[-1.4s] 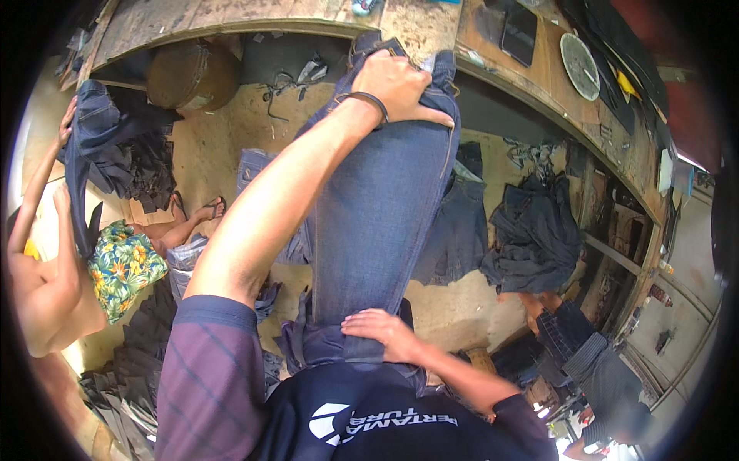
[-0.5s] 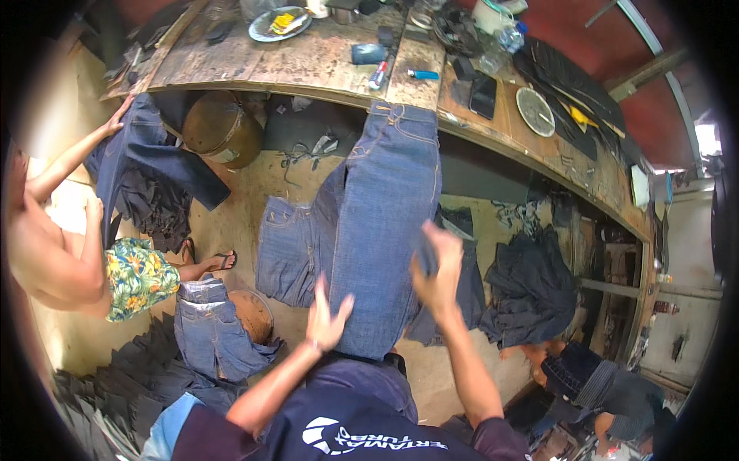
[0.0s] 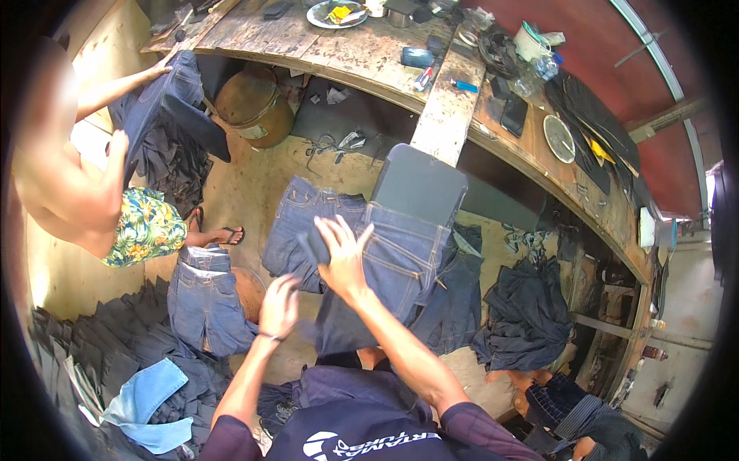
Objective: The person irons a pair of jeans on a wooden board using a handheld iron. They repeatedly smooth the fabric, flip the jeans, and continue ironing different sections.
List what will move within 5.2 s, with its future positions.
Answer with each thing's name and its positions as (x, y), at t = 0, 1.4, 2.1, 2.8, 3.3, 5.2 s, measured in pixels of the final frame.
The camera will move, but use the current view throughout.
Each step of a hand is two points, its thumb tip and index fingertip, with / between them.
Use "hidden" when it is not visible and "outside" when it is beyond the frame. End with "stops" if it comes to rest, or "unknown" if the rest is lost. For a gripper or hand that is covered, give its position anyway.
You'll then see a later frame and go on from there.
dark blue jeans: (381, 265) (407, 203) (412, 203) (411, 214) (409, 211) (401, 240)
small dark hand block (iron): (314, 245) (432, 220) (394, 271) (379, 282) (434, 245) (470, 203)
left hand: (297, 300)/(296, 284) (460, 152)/(441, 135) (463, 151)/(442, 135) (476, 156)/(454, 137) (463, 152)/(453, 131) (386, 216)/(357, 196)
right hand: (327, 262)/(326, 220) (416, 231)/(420, 200) (393, 273)/(385, 238) (382, 275)/(374, 244) (422, 251)/(439, 218) (463, 196)/(489, 198)

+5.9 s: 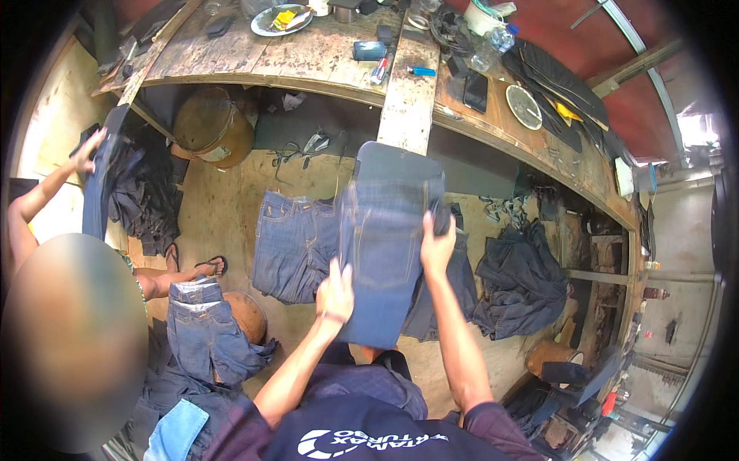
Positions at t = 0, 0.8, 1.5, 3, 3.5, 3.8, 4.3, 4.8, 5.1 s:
dark blue jeans: (381, 254) (376, 239) (379, 237) (386, 219) (385, 224) (389, 205) (393, 215) (387, 222) (381, 236)
small dark hand block (iron): (441, 219) (406, 221) (419, 232) (379, 290) (351, 322) (381, 248) (379, 299) (425, 236) (409, 220)
left hand: (346, 275)/(332, 263) (390, 187)/(390, 160) (397, 213)/(401, 173) (443, 175)/(415, 157) (404, 148)/(382, 124) (423, 188)/(419, 133) (425, 186)/(416, 130) (419, 170)/(397, 120) (364, 207)/(338, 196)
right hand: (425, 219)/(438, 211) (406, 241)/(422, 204) (416, 236)/(432, 204) (380, 289)/(362, 258) (362, 334)/(350, 301) (376, 266)/(363, 230) (389, 292)/(369, 263) (413, 245)/(415, 211) (405, 230)/(414, 201)

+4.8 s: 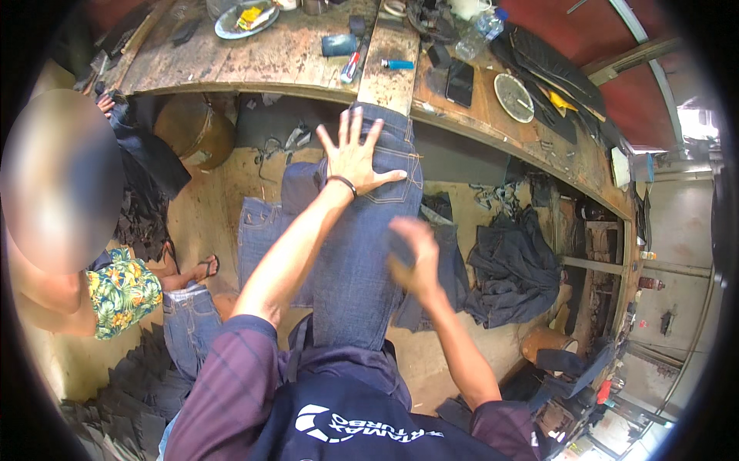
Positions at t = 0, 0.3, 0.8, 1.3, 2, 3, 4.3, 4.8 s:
dark blue jeans: (364, 230) (358, 244) (361, 226) (368, 250) (356, 246) (359, 242) (358, 232) (353, 238)
small dark hand block (iron): (401, 248) (387, 227) (404, 195) (271, 235) (391, 188) (376, 236) (406, 170) (404, 190)
left hand: (396, 173)/(371, 120) (339, 215)/(313, 203) (333, 188)/(330, 183) (289, 258)/(293, 252) (337, 350)/(332, 324) (360, 209)/(345, 183) (370, 177)/(331, 134) (292, 283)/(290, 267)
right hand: (389, 256)/(389, 223) (384, 236)/(391, 208) (396, 215)/(408, 183) (286, 251)/(278, 214) (393, 204)/(401, 170) (378, 251)/(397, 217) (397, 188)/(421, 158) (397, 204)/(422, 174)

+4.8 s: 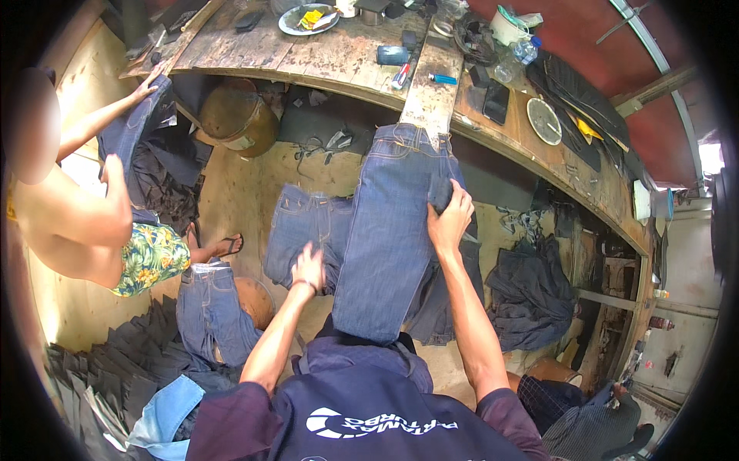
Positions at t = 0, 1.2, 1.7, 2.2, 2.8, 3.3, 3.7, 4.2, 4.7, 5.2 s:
dark blue jeans: (387, 230) (404, 240) (398, 232) (382, 255) (393, 239) (385, 266) (399, 236) (393, 229) (380, 277) (393, 351)
small dark hand block (iron): (439, 192) (357, 319) (375, 294) (398, 242) (393, 288) (390, 216) (373, 297) (369, 329) (425, 323) (433, 399)
left hand: (319, 269)/(319, 254) (436, 155)/(394, 127) (434, 151)/(390, 128) (434, 149)/(391, 126) (432, 150)/(390, 125) (420, 170)/(439, 159) (421, 164)/(441, 151) (410, 141)/(406, 117) (350, 246)/(350, 239) (374, 380)/(382, 363)
right hand: (431, 204)/(456, 178) (371, 308)/(345, 288) (379, 295)/(359, 271) (393, 291)/(370, 269) (389, 295)/(375, 271) (380, 238)/(376, 204) (367, 322)/(354, 300) (373, 324)/(375, 294) (411, 306)/(429, 298) (418, 389)/(434, 378)

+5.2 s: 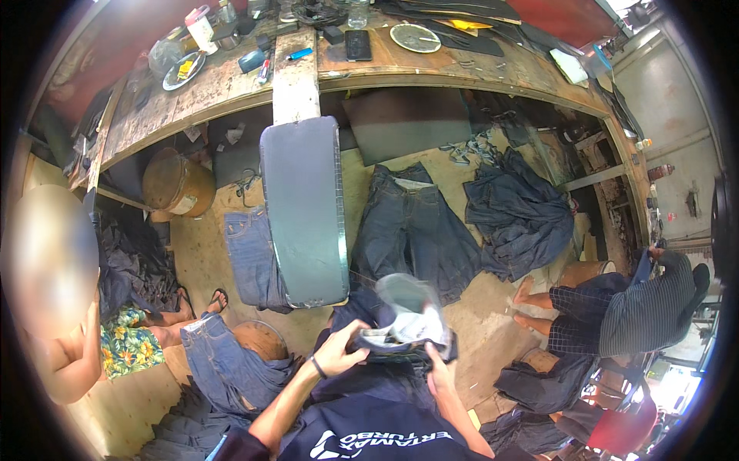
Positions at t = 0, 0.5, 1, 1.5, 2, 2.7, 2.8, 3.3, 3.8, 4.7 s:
dark blue jeans: (393, 323) (422, 252) (420, 223) stops
dark blue jeans: (252, 259) (252, 259) (274, 253) (307, 340) (302, 260) (310, 186) (313, 201) (310, 210) (308, 212) (309, 219)
small dark hand block (iron): (448, 349) (471, 227) (407, 305) (368, 330) (352, 217) (355, 189) (355, 212) (357, 211) (346, 205) (349, 203)
left hand: (364, 352)/(365, 331) (399, 226)/(397, 201) (274, 231)/(257, 212) (323, 359)/(333, 351) (276, 225)/(272, 193) (312, 189)/(270, 164) (318, 269)/(284, 245) (308, 171)/(307, 156) (309, 196)/(292, 173) (313, 185)/(301, 177)
right hand: (424, 345)/(439, 327) (458, 223)/(479, 234) (394, 300)/(411, 295) (367, 345)/(347, 320) (352, 228)/(352, 205) (331, 194)/(356, 173) (332, 215)/(358, 193) (337, 211)/(358, 197) (331, 206)/(353, 189) (328, 204)/(355, 190)

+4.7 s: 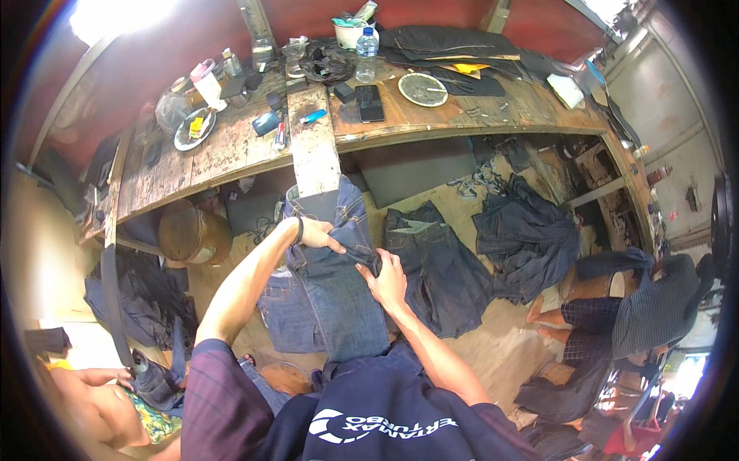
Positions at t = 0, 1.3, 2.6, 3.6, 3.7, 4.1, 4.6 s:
dark blue jeans: (341, 282) (340, 252) (341, 270) (340, 257) (337, 267) (348, 287) (353, 295)
small dark hand block (iron): (375, 265) (328, 308) (348, 257) (346, 303) (349, 226) (355, 270) (363, 266)
left hand: (343, 254)/(328, 242) (347, 204)/(325, 191) (344, 189)/(319, 186) (341, 184)/(318, 173) (331, 197)/(301, 178) (347, 387)/(337, 381) (353, 264)/(296, 257)
right hand: (357, 268)/(379, 251) (339, 306)/(310, 291) (356, 296)/(334, 279) (353, 317)/(329, 294) (356, 242)/(339, 215) (362, 280)/(345, 249) (364, 277)/(356, 241)

